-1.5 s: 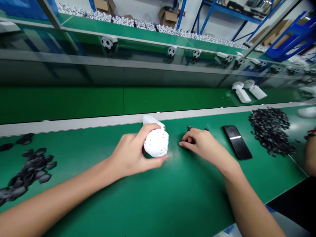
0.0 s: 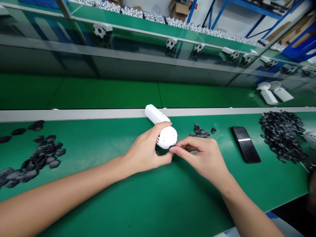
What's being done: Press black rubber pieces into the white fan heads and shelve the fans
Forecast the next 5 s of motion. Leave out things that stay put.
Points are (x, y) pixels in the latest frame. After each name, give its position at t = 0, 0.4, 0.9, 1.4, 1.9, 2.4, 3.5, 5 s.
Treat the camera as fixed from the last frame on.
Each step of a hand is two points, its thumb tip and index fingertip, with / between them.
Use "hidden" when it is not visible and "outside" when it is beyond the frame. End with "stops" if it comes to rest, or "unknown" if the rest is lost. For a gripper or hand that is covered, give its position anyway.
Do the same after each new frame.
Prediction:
white handheld fan: (162, 128) (163, 129) (160, 130) (161, 128) (158, 127) (158, 120) (161, 125) (163, 123)
black rubber piece: hidden hidden hidden hidden (191, 136) (173, 142) hidden hidden
left hand: (170, 152)/(170, 125) (178, 158)/(172, 126) (176, 157)/(169, 127) (171, 149)/(168, 126) (168, 145)/(167, 126) (166, 146)/(168, 129) (168, 140)/(168, 138) (171, 147)/(170, 129)
right hand: (172, 150)/(175, 150) (171, 148)/(176, 151) (169, 148)/(174, 151) (195, 131)/(193, 134) (193, 139)/(192, 141) (176, 144)/(175, 144) (203, 123)/(200, 125) (172, 145)/(175, 148)

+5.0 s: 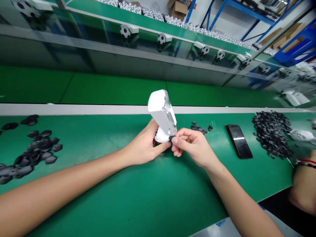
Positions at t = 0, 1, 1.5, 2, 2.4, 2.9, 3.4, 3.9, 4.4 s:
white handheld fan: (163, 120) (180, 127) (181, 126) (177, 130) (179, 125) (175, 122) (176, 121) (177, 127) (173, 122)
black rubber piece: (171, 138) (177, 143) (177, 146) (180, 142) (179, 137) (178, 141) (172, 141) hidden hidden
left hand: (170, 143)/(170, 126) (174, 146)/(175, 138) (172, 149)/(173, 146) (173, 149)/(165, 132) (169, 136)/(164, 119) (166, 151)/(167, 128) (165, 150)/(172, 131) (178, 150)/(173, 133) (179, 149)/(173, 133)
right hand: (172, 141)/(175, 144) (178, 147)/(178, 151) (178, 150)/(178, 154) (182, 143)/(181, 150) (182, 138)/(179, 145) (181, 142)/(179, 147) (174, 143)/(173, 147) (167, 145)/(171, 149) (171, 139)/(172, 147)

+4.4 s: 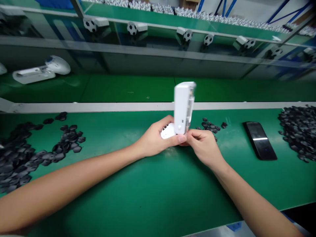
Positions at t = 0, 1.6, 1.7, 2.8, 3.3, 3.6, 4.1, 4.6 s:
white handheld fan: (181, 115) (164, 84) stops
white handheld fan: (42, 71) (72, 25) (86, 18) hidden hidden hidden (52, 206) (145, 141)
pile of black rubber pieces: (35, 153) (35, 153) (35, 153) (35, 153) (17, 171) (38, 157) (41, 150) (41, 150)
left hand: (188, 144)/(182, 128) (102, 58)/(95, 58) (101, 36)/(109, 53) unknown
right hand: (180, 134)/(182, 143) (199, 129)/(197, 128) (199, 129)/(198, 129) (120, 152)/(123, 151) outside outside (145, 112)/(149, 111) (164, 130)/(167, 132)

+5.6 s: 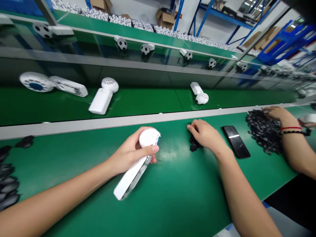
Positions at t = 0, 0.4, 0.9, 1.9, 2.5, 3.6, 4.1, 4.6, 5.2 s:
white handheld fan: (140, 161) (141, 147) (153, 147) (141, 137) (140, 139) (151, 138) (150, 139) (147, 134) (153, 140)
black rubber piece: hidden (175, 142) (164, 155) hidden hidden hidden hidden hidden hidden
black rubber piece: hidden hidden hidden hidden (185, 128) (159, 157) hidden hidden hidden
black rubber piece: hidden hidden hidden hidden hidden hidden hidden (196, 129) (171, 144)
left hand: (160, 149)/(156, 135) (155, 138)/(153, 125) (168, 168)/(159, 130) (151, 142)/(149, 125) (153, 156)/(148, 122) (165, 164)/(157, 133) (158, 156)/(157, 137) (154, 150)/(152, 132) (157, 163)/(159, 144)
right hand: (189, 126)/(195, 131) (178, 143)/(178, 150) (158, 159)/(168, 162) (191, 133)/(191, 132) (187, 127)/(185, 130) (157, 158)/(165, 160) (194, 130)/(191, 129) (197, 129)/(196, 129) (170, 146)/(172, 147)

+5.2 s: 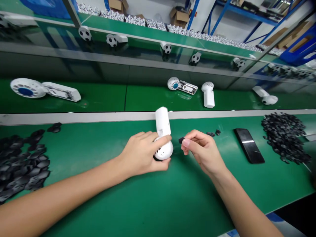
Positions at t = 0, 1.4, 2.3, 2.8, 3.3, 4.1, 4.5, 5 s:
white handheld fan: (163, 135) (170, 137) (180, 129) (170, 127) (176, 127) (163, 119) (178, 135) (178, 137)
black rubber piece: (182, 140) (169, 153) (169, 151) (169, 151) hidden hidden hidden hidden
black rubber piece: hidden hidden hidden hidden hidden (181, 141) (171, 152) hidden
left hand: (166, 158)/(169, 140) (160, 147)/(158, 151) (167, 148)/(174, 138) (176, 163)/(174, 140) (166, 148)/(170, 139) (167, 147)/(163, 127) (166, 159)/(171, 139) (177, 158)/(172, 142)
right hand: (181, 141)/(183, 143) (170, 154)/(172, 159) (170, 153)/(171, 156) (165, 154)/(171, 160) (199, 129)/(194, 131) (183, 145)/(181, 142) (170, 154)/(168, 152) (167, 155)/(170, 155)

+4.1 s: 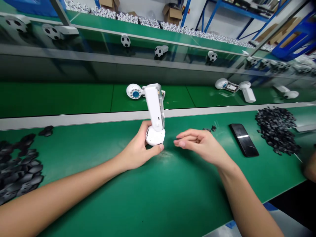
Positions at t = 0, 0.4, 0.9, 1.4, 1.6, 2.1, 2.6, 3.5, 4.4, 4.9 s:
white handheld fan: (156, 117) (173, 132) (176, 134) (143, 97) (119, 75) (178, 88) stops
white handheld fan: (141, 92) (141, 92) (141, 92) (141, 92) (141, 92) (167, 95) hidden hidden (149, 149) (155, 155)
black rubber piece: (177, 139) (167, 150) hidden hidden hidden hidden hidden hidden hidden hidden
black rubber piece: hidden hidden hidden hidden hidden hidden hidden hidden (196, 136) (164, 142)
left hand: (163, 145)/(158, 125) (163, 157)/(167, 137) (173, 155)/(168, 141) (145, 114)/(140, 109) (127, 98)/(116, 88) (145, 112)/(141, 99) (151, 148)/(166, 190) (174, 188)/(167, 187) (158, 133)/(158, 134) (162, 130)/(161, 123)
right hand: (179, 143)/(177, 140) (166, 152)/(165, 151) (163, 153)/(166, 153) (201, 118)/(195, 123) (192, 112)/(189, 108) (170, 107)/(177, 109) unknown

